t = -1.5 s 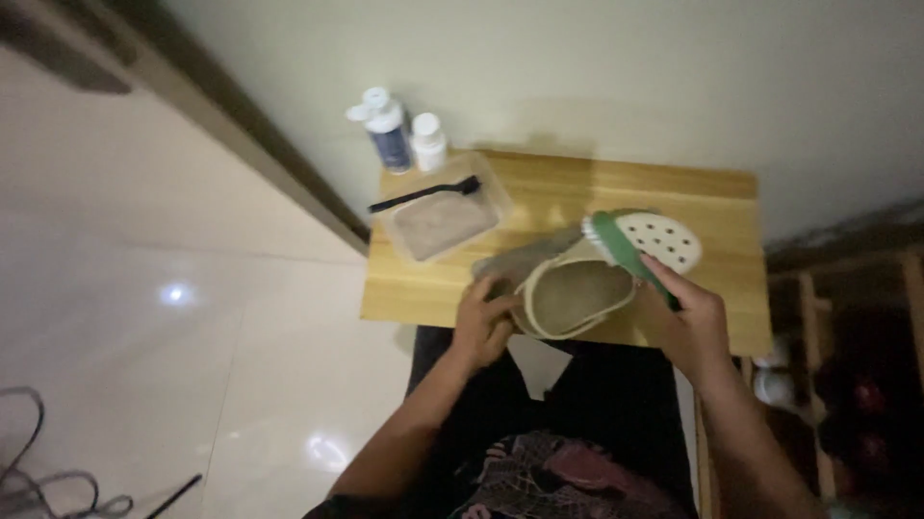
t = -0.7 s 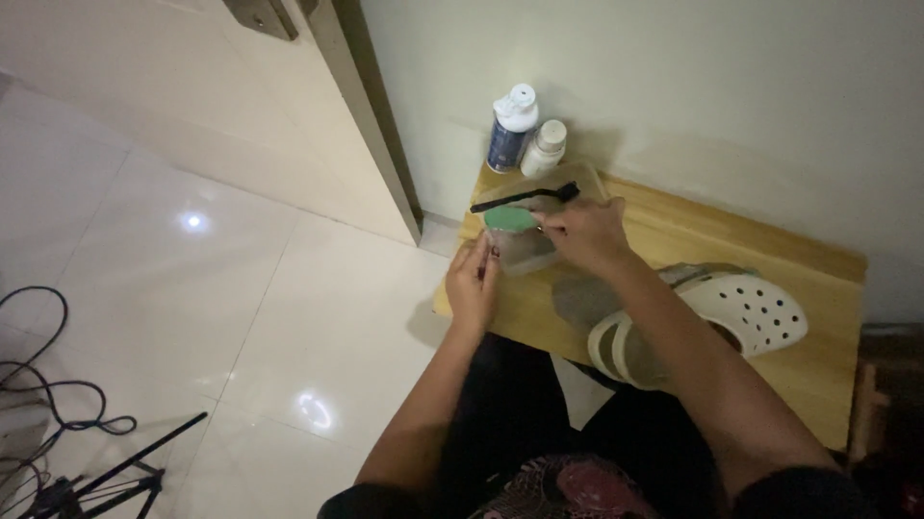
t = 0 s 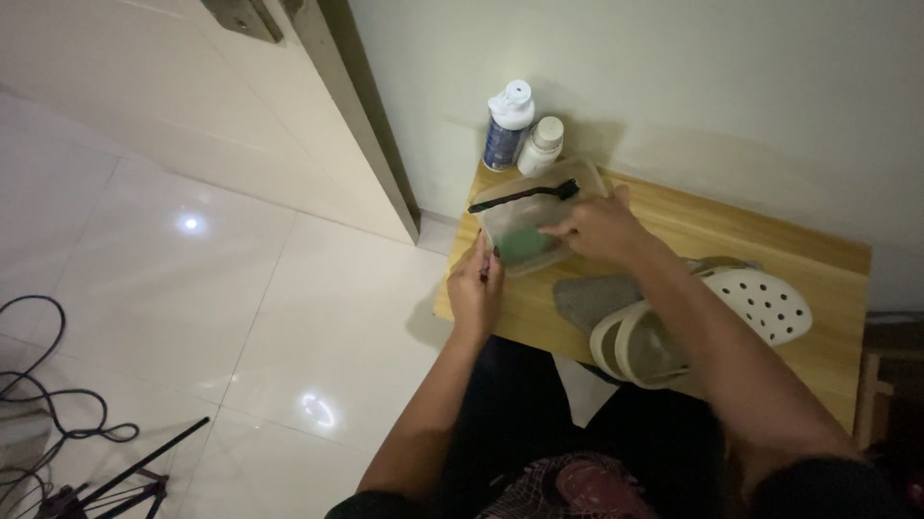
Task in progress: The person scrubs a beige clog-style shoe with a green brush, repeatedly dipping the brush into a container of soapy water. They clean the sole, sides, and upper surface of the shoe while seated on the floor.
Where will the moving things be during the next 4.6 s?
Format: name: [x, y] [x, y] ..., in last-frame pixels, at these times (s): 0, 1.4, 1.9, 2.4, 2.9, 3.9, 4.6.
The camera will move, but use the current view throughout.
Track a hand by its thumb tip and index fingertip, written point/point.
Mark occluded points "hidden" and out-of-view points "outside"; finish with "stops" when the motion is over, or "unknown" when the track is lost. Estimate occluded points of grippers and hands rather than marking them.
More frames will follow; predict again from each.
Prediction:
beige clog shoe: [703, 324] [703, 324] [725, 329] [724, 329] [707, 323] [700, 321] [709, 323]
green scrub brush: [533, 239] [653, 238] [793, 328] [820, 325] [824, 332] [806, 338] [752, 331]
left hand: [494, 256]/[482, 230] [496, 261]/[481, 230] [684, 387]/[679, 358] [657, 382]/[674, 374] [621, 377]/[659, 367] [622, 371]/[659, 364] [631, 374]/[663, 364]
right hand: [571, 230]/[550, 235] [702, 257]/[683, 250] [808, 370]/[809, 344] [825, 366]/[830, 346] [827, 373]/[831, 354] [808, 375]/[797, 378] [762, 381]/[761, 363]

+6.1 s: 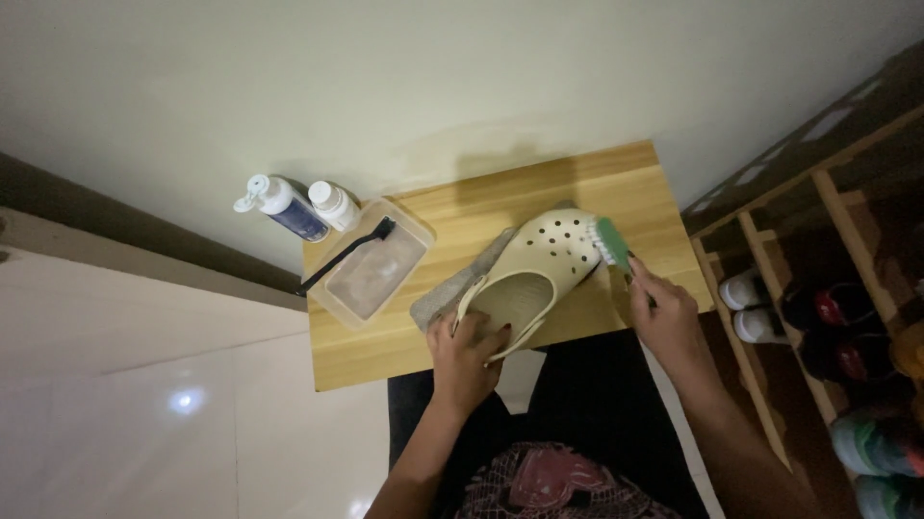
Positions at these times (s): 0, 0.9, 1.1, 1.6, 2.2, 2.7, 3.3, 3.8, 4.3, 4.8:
beige clog shoe: [531, 277] [537, 281] [527, 250] [534, 282] stops
green scrub brush: [616, 249] [599, 266] [594, 249] [574, 262] [572, 267] [596, 239] [584, 262] [607, 246] [619, 233] [554, 288]
left hand: [498, 352]/[509, 334] [479, 319]/[466, 290] [474, 300]/[450, 246] [495, 334]/[482, 298] [503, 340]/[486, 300] [506, 328]/[489, 300] [507, 340]/[493, 302] [505, 342]/[492, 298] [506, 330]/[498, 294] [510, 333]/[497, 295]
right hand: [635, 285]/[628, 262] [622, 303]/[612, 271] [605, 287]/[604, 253] [589, 295]/[586, 296] [596, 297]/[591, 295] [613, 280]/[609, 281] [604, 297]/[597, 280] [623, 287]/[619, 301] [637, 264]/[624, 246] [587, 332]/[590, 328]

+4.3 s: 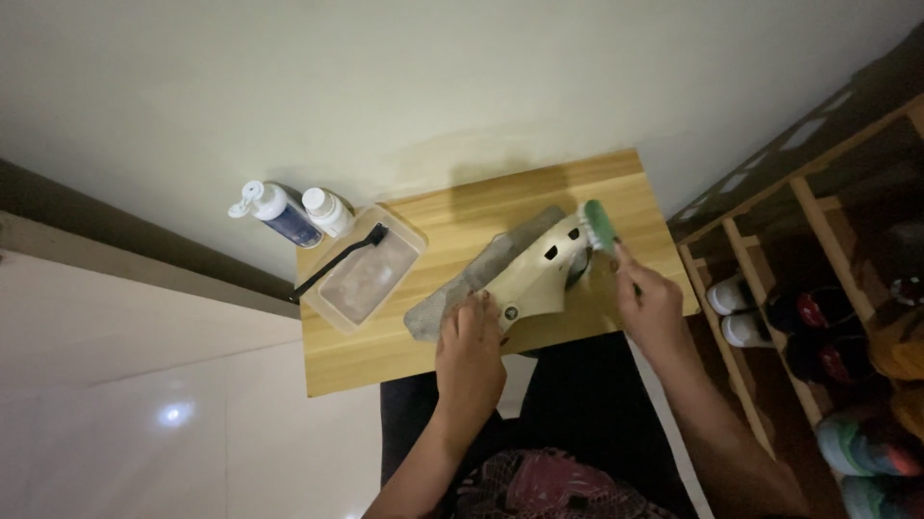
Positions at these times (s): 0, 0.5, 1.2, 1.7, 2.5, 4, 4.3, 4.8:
green scrub brush: [605, 236] [544, 291] [558, 272] [552, 285] [574, 260] [576, 253] [549, 277] [532, 308]
right hand: [623, 266]/[610, 249] [576, 334]/[579, 330] [573, 326]/[583, 320] [567, 325]/[565, 316] [595, 299]/[582, 283] [585, 295]/[578, 274] [565, 311]/[567, 304] [554, 339]/[554, 337]

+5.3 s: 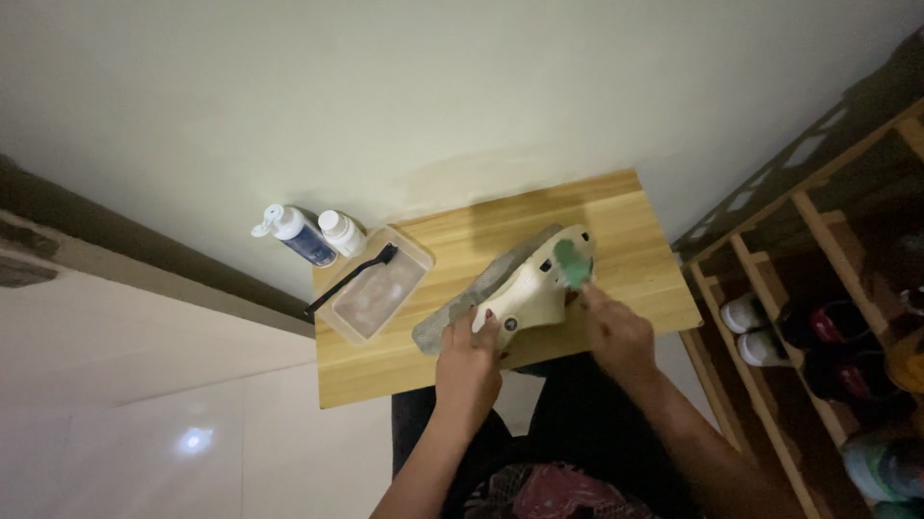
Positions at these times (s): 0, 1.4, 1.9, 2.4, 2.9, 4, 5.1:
green scrub brush: [576, 271] [541, 290] [552, 302] [562, 295] [572, 290] [591, 275] [602, 263]
right hand: [584, 308]/[575, 292] [557, 325]/[562, 327] [571, 330]/[582, 346] [578, 325]/[578, 330] [592, 318]/[586, 319] [608, 300]/[609, 310] [622, 300]/[615, 276]

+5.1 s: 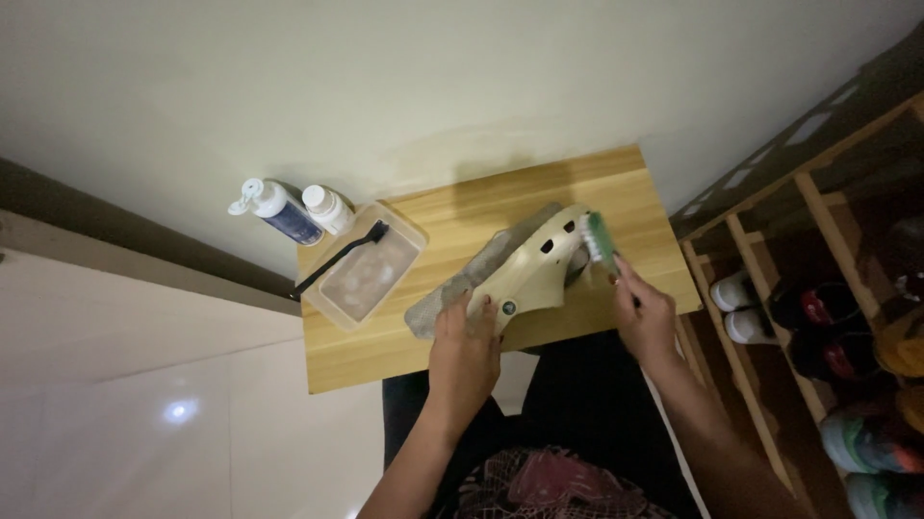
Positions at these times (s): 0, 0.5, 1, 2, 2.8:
green scrub brush: [605, 247] [599, 246] [578, 264] [615, 233] [627, 241]
right hand: [624, 285]/[618, 260] [629, 279]/[615, 258] [609, 293]/[609, 308] [640, 259]/[631, 238] [652, 266]/[647, 245]

